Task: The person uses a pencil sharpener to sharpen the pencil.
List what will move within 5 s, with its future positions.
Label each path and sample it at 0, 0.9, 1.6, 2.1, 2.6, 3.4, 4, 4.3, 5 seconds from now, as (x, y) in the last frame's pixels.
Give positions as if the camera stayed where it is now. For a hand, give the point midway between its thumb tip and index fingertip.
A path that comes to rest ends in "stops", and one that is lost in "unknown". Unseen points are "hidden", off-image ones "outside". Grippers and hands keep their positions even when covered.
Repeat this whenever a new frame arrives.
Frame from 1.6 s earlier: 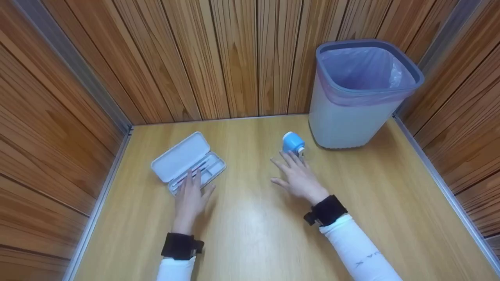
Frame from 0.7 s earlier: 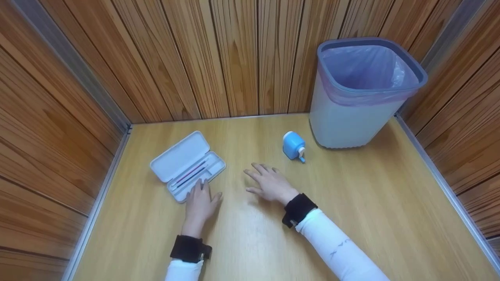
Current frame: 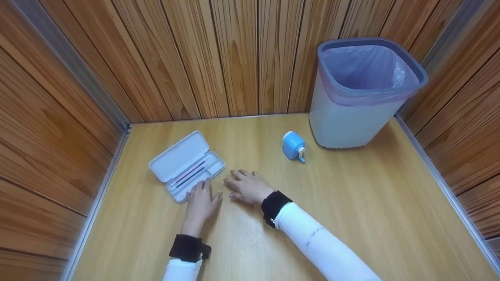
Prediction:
light gray pencil case: (187, 166) (191, 166) (194, 167) (198, 166) (204, 168) (212, 170) stops
black pencil: (190, 177) (193, 177) (195, 178) (199, 177) (203, 179) (209, 181) stops
left hand: (218, 186) (220, 188) (219, 189) (220, 192) (220, 197) stops

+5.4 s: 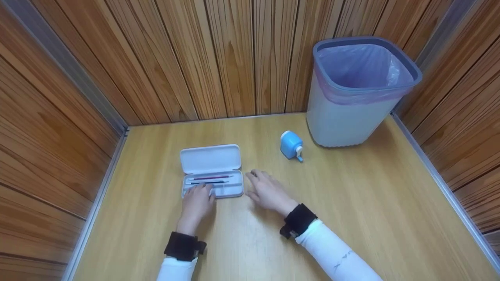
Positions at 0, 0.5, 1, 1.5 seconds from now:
right hand: (250, 184) (269, 158) (287, 142) (288, 141)

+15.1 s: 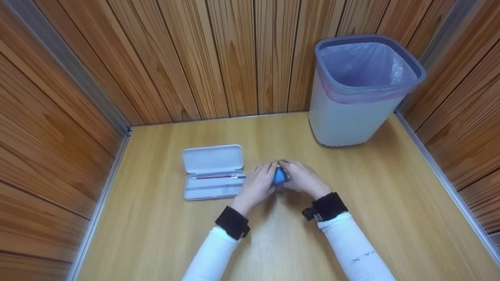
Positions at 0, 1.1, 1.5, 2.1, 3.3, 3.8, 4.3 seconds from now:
right hand: (282, 173) (296, 175) (296, 174) (296, 171) (295, 166) stops

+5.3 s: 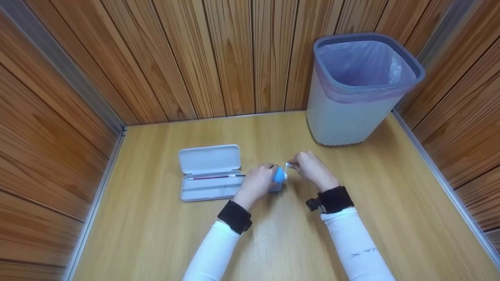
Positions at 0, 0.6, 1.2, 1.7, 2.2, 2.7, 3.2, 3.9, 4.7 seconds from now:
right hand: (292, 166) (291, 164) (291, 162) (290, 163) (290, 165) (290, 170) (290, 174) (294, 183) (292, 185)

